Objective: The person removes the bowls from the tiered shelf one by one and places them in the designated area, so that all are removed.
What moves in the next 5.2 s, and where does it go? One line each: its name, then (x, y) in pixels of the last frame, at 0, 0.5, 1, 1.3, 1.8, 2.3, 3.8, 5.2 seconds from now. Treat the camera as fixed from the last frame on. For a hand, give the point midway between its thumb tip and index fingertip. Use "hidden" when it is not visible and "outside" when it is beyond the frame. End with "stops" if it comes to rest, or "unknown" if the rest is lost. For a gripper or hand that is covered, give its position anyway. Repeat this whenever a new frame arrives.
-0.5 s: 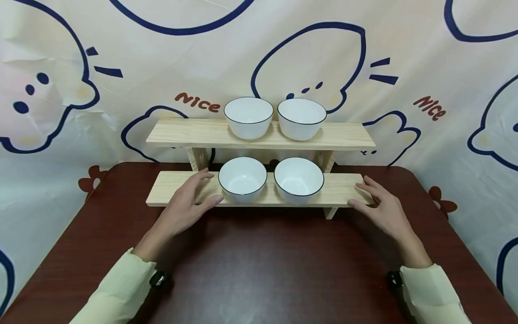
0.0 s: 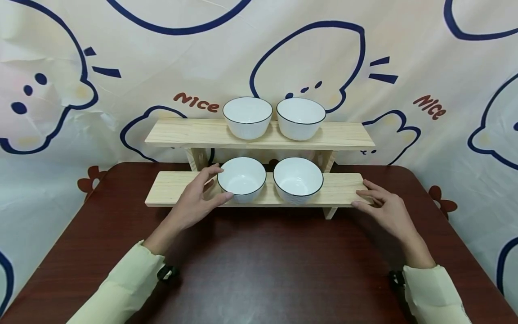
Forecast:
white bowl with black rim: (242, 180) (242, 180) (241, 181) (240, 184) (241, 194) (262, 217) (325, 222) (337, 237)
left hand: (223, 182) (224, 191) (224, 193) (223, 197) (222, 211) (238, 235) (301, 235) (315, 252)

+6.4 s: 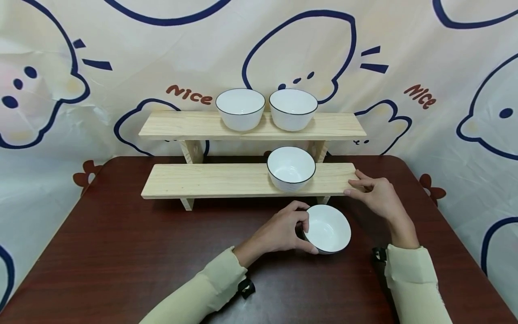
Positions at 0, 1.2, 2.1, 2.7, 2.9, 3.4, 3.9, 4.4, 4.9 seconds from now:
left hand: (305, 243) (278, 215) (261, 181) (268, 171) (271, 167) (273, 173) (272, 178) (274, 181) (273, 185)

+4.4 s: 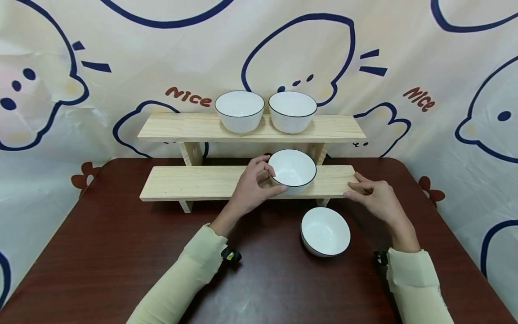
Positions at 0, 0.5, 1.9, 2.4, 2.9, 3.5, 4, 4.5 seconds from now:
white bowl with black rim: (292, 172) (291, 176) (274, 209) (277, 217) (277, 220) (276, 225) stops
left hand: (274, 183) (272, 188) (250, 226) (253, 232) (254, 235) (253, 240) stops

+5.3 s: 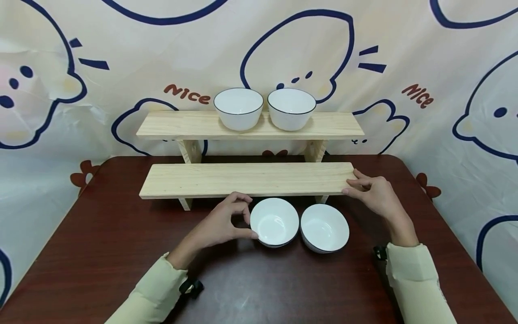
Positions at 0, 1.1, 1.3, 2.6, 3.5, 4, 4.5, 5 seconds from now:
left hand: (247, 231) (228, 196) (225, 188) (214, 122) (224, 114) (228, 114) stops

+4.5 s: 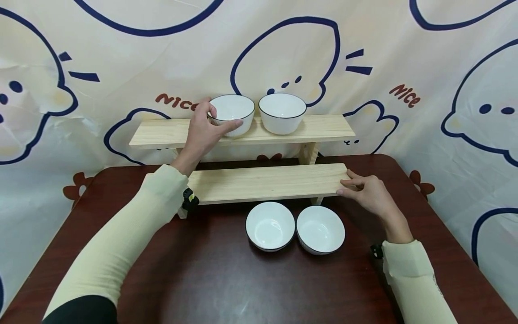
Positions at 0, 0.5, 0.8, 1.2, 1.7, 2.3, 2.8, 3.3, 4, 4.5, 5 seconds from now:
white bowl with black rim: (231, 115) (231, 117) (228, 121) (224, 125) (218, 135) (218, 147) (214, 157) (211, 170) (215, 187) (217, 199) (218, 209)
left hand: (222, 119) (220, 122) (217, 127) (212, 133) (203, 145) (202, 159) (197, 169) (194, 184) (197, 203) (198, 217) (199, 227)

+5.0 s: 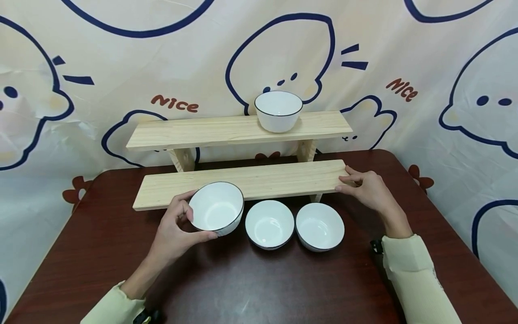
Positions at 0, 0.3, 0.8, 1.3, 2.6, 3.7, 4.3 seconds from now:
white bowl with black rim: (216, 209) (216, 214) (215, 220) (219, 226) (218, 230) stops
left hand: (197, 228) (197, 233) (196, 238) (198, 243) (198, 250) (213, 218) (218, 194)

